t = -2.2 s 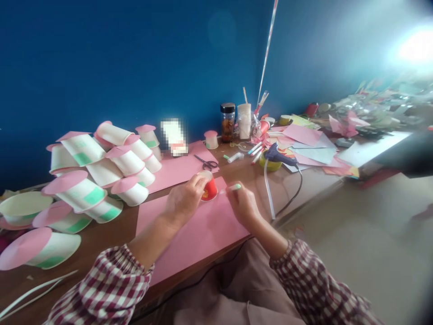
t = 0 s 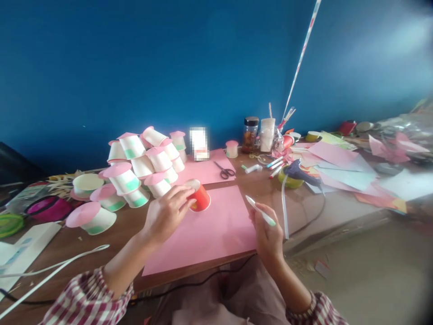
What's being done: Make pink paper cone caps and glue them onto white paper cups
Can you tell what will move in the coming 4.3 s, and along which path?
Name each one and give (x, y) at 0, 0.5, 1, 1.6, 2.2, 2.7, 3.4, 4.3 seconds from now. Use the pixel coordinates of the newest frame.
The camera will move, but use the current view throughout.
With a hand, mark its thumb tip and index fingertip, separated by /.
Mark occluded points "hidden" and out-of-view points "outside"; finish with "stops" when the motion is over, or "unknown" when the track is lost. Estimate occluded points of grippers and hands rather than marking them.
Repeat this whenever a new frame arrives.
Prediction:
red paper cup: (198, 197) (170, 230) (154, 239) (169, 234) (170, 231) stops
white and green pen: (260, 211) (260, 211) (253, 213) (244, 218) stops
left hand: (193, 198)/(195, 190) (159, 239)/(164, 226) (148, 243)/(152, 230) (163, 239)/(167, 226) (183, 237)/(150, 216) (179, 235)/(151, 213) (172, 250)/(161, 235) (173, 245)/(149, 230)
right hand: (258, 214)/(256, 206) (257, 214)/(255, 206) (241, 228)/(232, 221) (240, 233)/(232, 229) (239, 233)/(231, 228) stops

